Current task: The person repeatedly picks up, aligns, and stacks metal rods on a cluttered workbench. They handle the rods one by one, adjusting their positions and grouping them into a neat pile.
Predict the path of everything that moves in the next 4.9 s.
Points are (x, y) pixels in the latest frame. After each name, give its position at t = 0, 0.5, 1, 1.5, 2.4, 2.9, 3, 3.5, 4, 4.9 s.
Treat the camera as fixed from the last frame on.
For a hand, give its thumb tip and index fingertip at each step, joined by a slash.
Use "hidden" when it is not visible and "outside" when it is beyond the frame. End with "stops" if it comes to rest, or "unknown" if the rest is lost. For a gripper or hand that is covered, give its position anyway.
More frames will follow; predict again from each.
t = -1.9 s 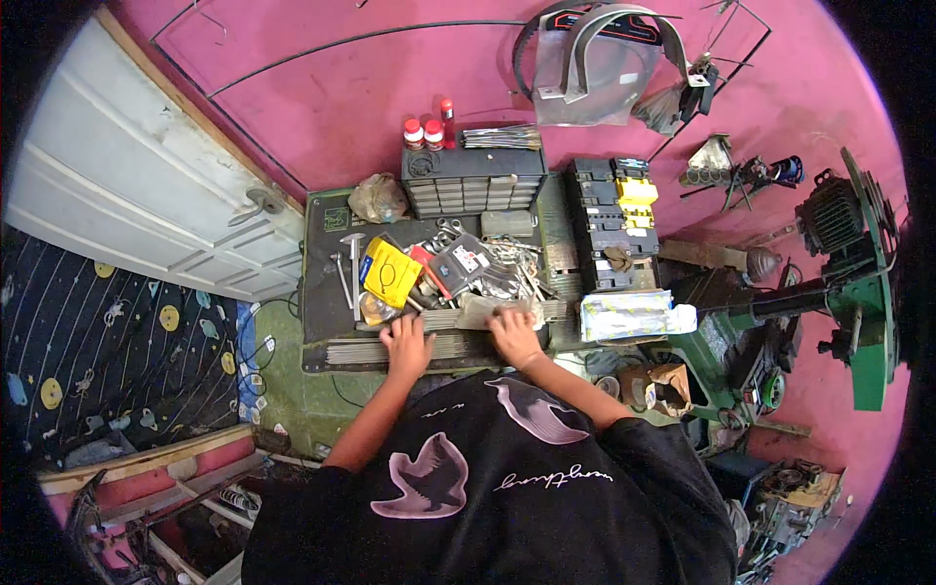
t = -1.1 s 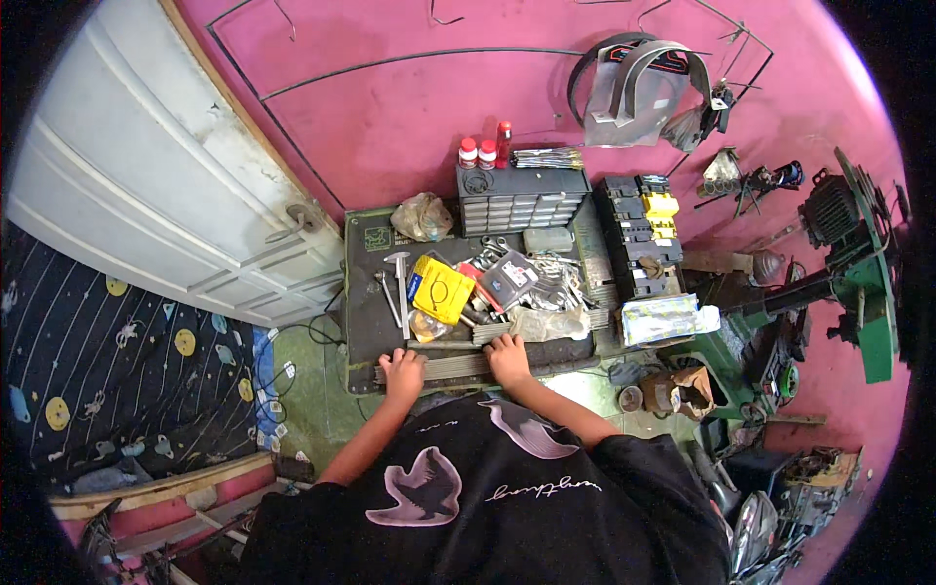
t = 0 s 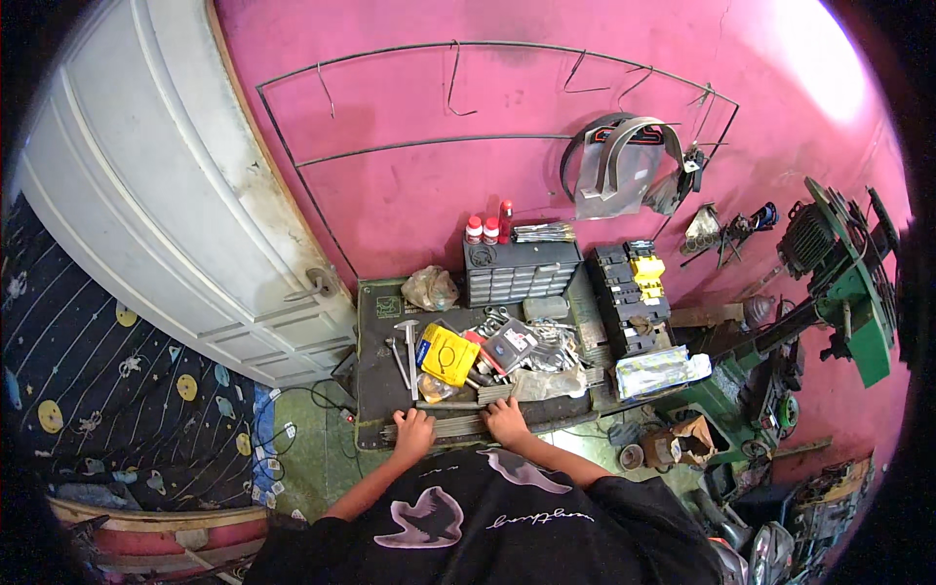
bunch of thin metal rods: (450, 426) (447, 424) (449, 421) (446, 420) (446, 421) (453, 410) (456, 408) (488, 399) (518, 402) (628, 366)
left hand: (432, 432)/(432, 424) (431, 424)/(427, 424) (427, 422)/(427, 420) (424, 421)/(425, 421) (427, 424)/(428, 423) (427, 421)/(431, 417) (431, 419)/(435, 415) (521, 406)/(526, 401) (540, 412)/(543, 403) (565, 378)/(568, 375)
right hand: (488, 420)/(488, 416) (484, 416)/(484, 410) (487, 417)/(487, 412) (483, 412)/(483, 405) (485, 415)/(485, 413) (491, 407)/(488, 402) (500, 403)/(496, 396) (551, 384)/(546, 376) (572, 389)/(571, 387) (656, 356)/(649, 360)

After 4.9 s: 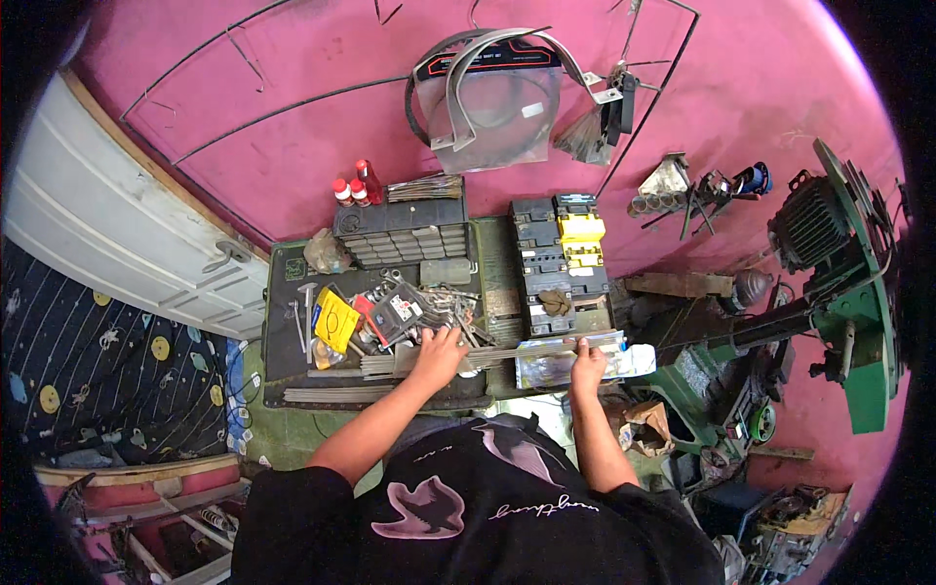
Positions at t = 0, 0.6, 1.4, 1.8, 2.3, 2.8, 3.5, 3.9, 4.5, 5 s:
bunch of thin metal rods: (534, 351) (442, 362) hidden hidden hidden hidden hidden hidden hidden hidden
left hand: (458, 355)/(464, 351) (467, 357)/(470, 352) (349, 396)/(347, 383) (335, 396)/(337, 387) stops
right hand: (582, 339)/(575, 343) (480, 341)/(476, 353) (424, 380)/(427, 372) (378, 394)/(377, 384) (379, 391)/(381, 384) (379, 389)/(382, 383) (375, 387)/(378, 381) (379, 385)/(381, 380) (375, 389)/(379, 384) (375, 392)/(378, 390)

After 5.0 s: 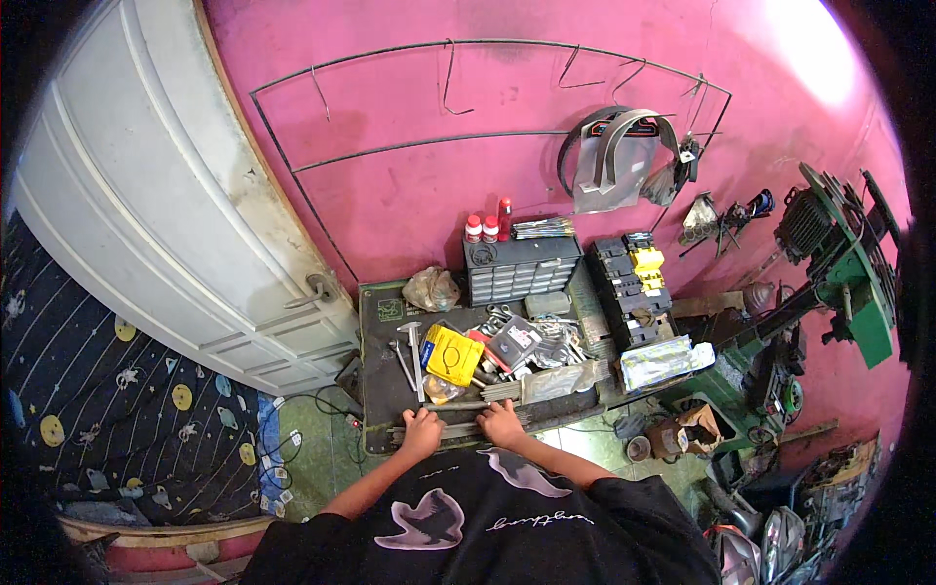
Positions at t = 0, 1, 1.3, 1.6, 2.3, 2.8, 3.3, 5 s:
bunch of thin metal rods: (456, 427) (528, 399) (529, 402) (531, 406) (651, 360) (607, 372) (546, 388) hidden
left hand: (439, 430)/(439, 430) (506, 408)/(508, 403) (552, 407)/(558, 398) (557, 409)/(558, 401) (580, 388)/(594, 372) (580, 379)/(578, 377) (584, 381)/(584, 377) (446, 433)/(448, 426)
right hand: (484, 425)/(485, 423) (572, 398)/(565, 382) (586, 392)/(581, 385) (587, 395)/(582, 389) (693, 349)/(688, 349) (629, 360)/(624, 365) (579, 364)/(573, 370) (488, 429)/(482, 421)

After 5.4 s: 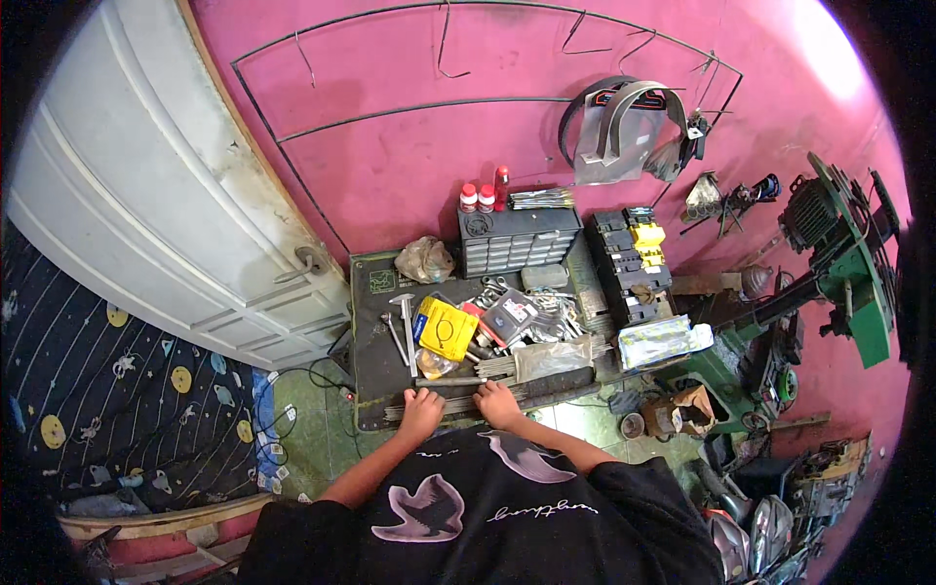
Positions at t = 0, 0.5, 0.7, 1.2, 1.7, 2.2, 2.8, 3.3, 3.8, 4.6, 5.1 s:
bunch of thin metal rods: (453, 405) (452, 403) (452, 403) (452, 403) (450, 401) (451, 400) (451, 402) (453, 401) (469, 395) (528, 382) (648, 327)
left hand: (443, 408)/(439, 405) (440, 407)/(439, 400) (437, 404)/(438, 400) (438, 405)/(435, 402) (433, 402)/(433, 401) (437, 405)/(436, 401) (432, 407)/(435, 404) (436, 406)/(436, 403) (436, 405)/(439, 398) (560, 391)/(563, 381) (577, 363)/(594, 351)
right hand: (481, 405)/(480, 401) (479, 401)/(477, 393) (483, 398)/(484, 394) (479, 398)/(478, 390) (480, 396)/(480, 390) (481, 396)/(480, 389) (482, 395)/(482, 392) (482, 399)/(481, 394) (512, 394)/(512, 384) (588, 374)/(586, 368) (684, 316)/(675, 320)

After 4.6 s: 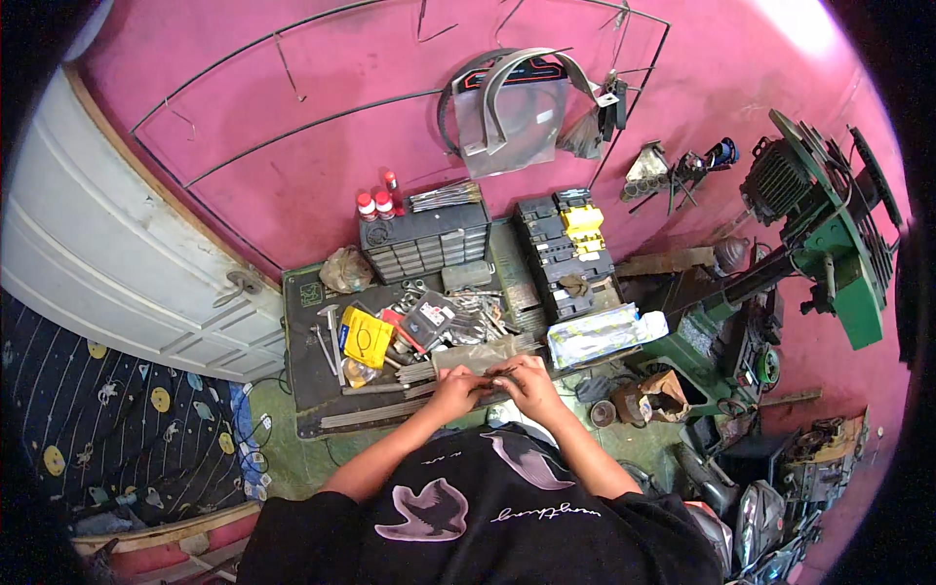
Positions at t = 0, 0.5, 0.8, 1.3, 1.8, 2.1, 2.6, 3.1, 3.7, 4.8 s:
bunch of thin metal rods: (442, 389) (581, 323) (569, 332) (481, 356) hidden hidden hidden hidden hidden hidden
bunch of thin metal rods: (373, 414) (373, 414) (373, 414) (373, 414) (373, 414) (402, 408) (384, 415) stops
left hand: (485, 394)/(489, 384) (503, 364)/(522, 351) (503, 354)/(502, 354) (512, 352)/(514, 347) (462, 377)/(462, 364) (393, 414)/(386, 404) (378, 414)/(377, 410) stops
right hand: (498, 381)/(495, 375) (623, 308)/(613, 313) (611, 314)/(604, 319) (508, 342)/(507, 355) (523, 345)/(524, 356) (481, 360)/(487, 361) (421, 404)/(422, 399) (415, 402)/(417, 397) stops

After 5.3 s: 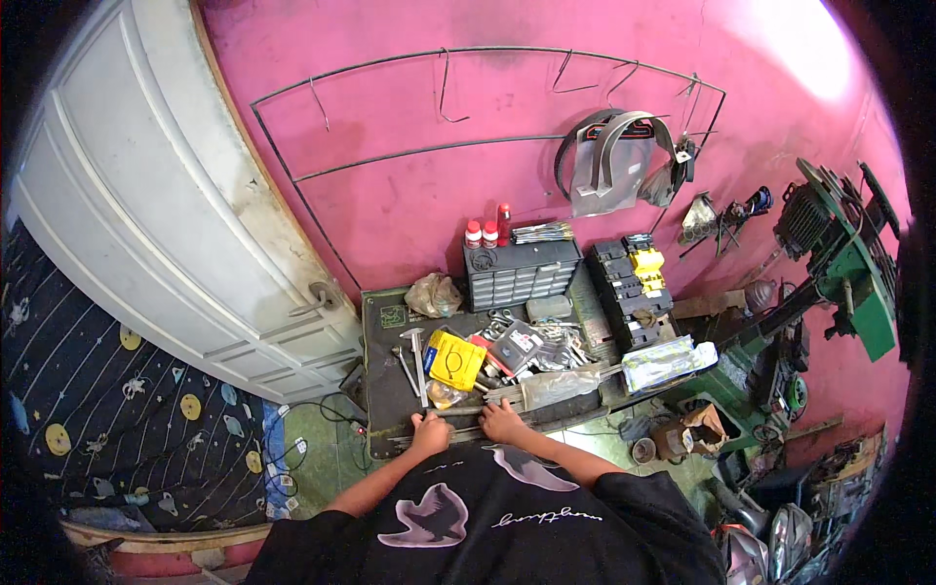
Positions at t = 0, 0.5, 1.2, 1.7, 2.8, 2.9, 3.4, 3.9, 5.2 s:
bunch of thin metal rods: (461, 433) (466, 433) (497, 416) (553, 403) (669, 347) (666, 349) (633, 357) (635, 360) (546, 389)
left hand: (446, 434)/(448, 434) (451, 435)/(447, 435) (460, 430)/(463, 426) (554, 414)/(557, 405) (573, 397)/(579, 386) (579, 391)/(587, 381) (574, 378)/(573, 373) (571, 377)/(572, 372) (444, 418)/(428, 408)
right hand: (485, 424)/(487, 420) (490, 425)/(489, 421) (531, 413)/(527, 406) (585, 398)/(580, 395) (691, 335)/(683, 340) (693, 338)/(684, 341) (651, 344)/(646, 351) (660, 350)/(655, 359) (592, 379)/(590, 387)

